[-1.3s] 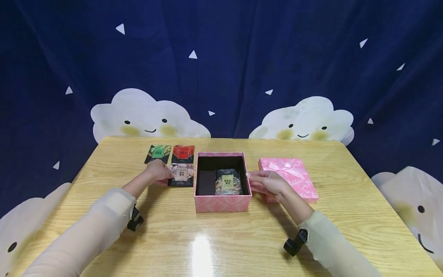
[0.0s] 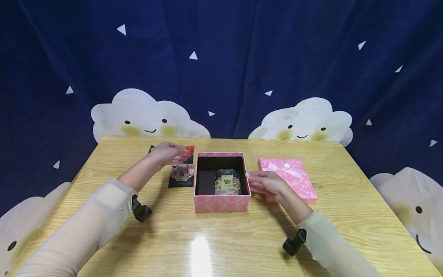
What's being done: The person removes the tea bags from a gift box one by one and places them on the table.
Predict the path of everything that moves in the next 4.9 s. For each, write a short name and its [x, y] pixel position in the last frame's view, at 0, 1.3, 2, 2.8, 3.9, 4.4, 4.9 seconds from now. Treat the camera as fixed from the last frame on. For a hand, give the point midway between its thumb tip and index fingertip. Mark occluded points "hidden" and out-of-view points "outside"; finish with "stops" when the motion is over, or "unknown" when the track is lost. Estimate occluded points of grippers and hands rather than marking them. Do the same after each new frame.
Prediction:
left hand: [188, 151] [223, 153] [225, 160] [222, 170] [234, 172] [235, 173] [227, 170]

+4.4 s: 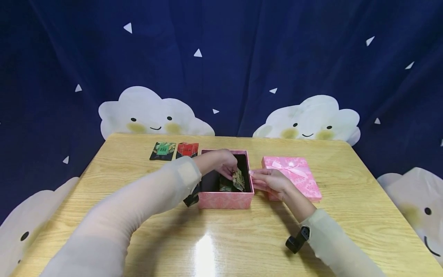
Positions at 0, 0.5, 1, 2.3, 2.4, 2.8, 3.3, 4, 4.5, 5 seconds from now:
yellow-label tea bag: [238, 179] [233, 177] [229, 173] [205, 151] [203, 151] [197, 150] [187, 151] [174, 156] [167, 160] [162, 165]
left hand: [238, 171] [231, 167] [225, 166] [194, 150] [192, 150] [188, 150] [178, 152] [164, 157] [160, 160] [154, 165]

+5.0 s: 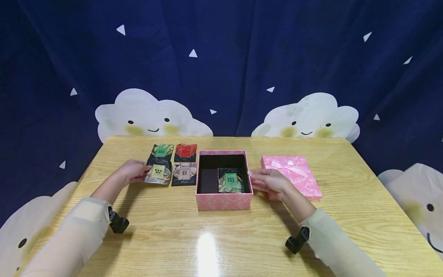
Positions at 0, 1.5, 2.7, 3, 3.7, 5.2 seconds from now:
yellow-label tea bag: [159, 171] [155, 180] stops
left hand: [152, 168] [148, 173] [199, 151] [206, 151] [215, 154] [224, 168]

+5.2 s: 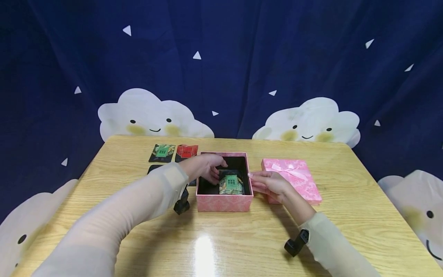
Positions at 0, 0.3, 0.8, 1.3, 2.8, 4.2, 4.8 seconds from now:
green-label tea bag: [231, 182] [232, 182] [237, 182] [236, 182] [224, 167] [200, 160] [190, 161]
left hand: [225, 169] [226, 169] [235, 168] [239, 174] [220, 163] [193, 154] [184, 160]

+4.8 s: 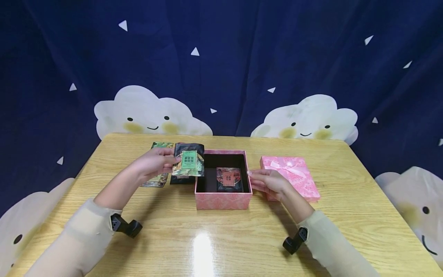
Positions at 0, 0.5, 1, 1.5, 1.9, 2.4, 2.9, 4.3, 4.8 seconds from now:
green-label tea bag: [188, 159] [177, 165] [174, 174] [176, 188] [179, 196] [180, 200] [181, 203] stops
left hand: [182, 158] [170, 162] [169, 173] [171, 186] [173, 194] [172, 198] [177, 185] [219, 153] [222, 155]

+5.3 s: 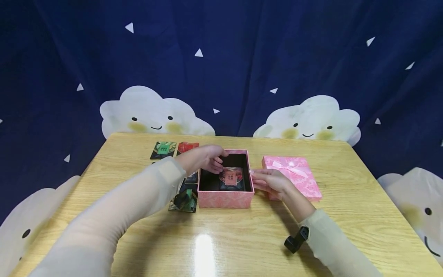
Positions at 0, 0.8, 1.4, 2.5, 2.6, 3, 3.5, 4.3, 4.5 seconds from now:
salmon-red label tea bag: [231, 178] [231, 178] [237, 173] [239, 172] [238, 170] [234, 166] [218, 167] [204, 171] [194, 171]
left hand: [227, 158] [228, 170] [236, 167] [239, 166] [238, 164] [229, 162] [211, 162] [197, 164] [187, 165]

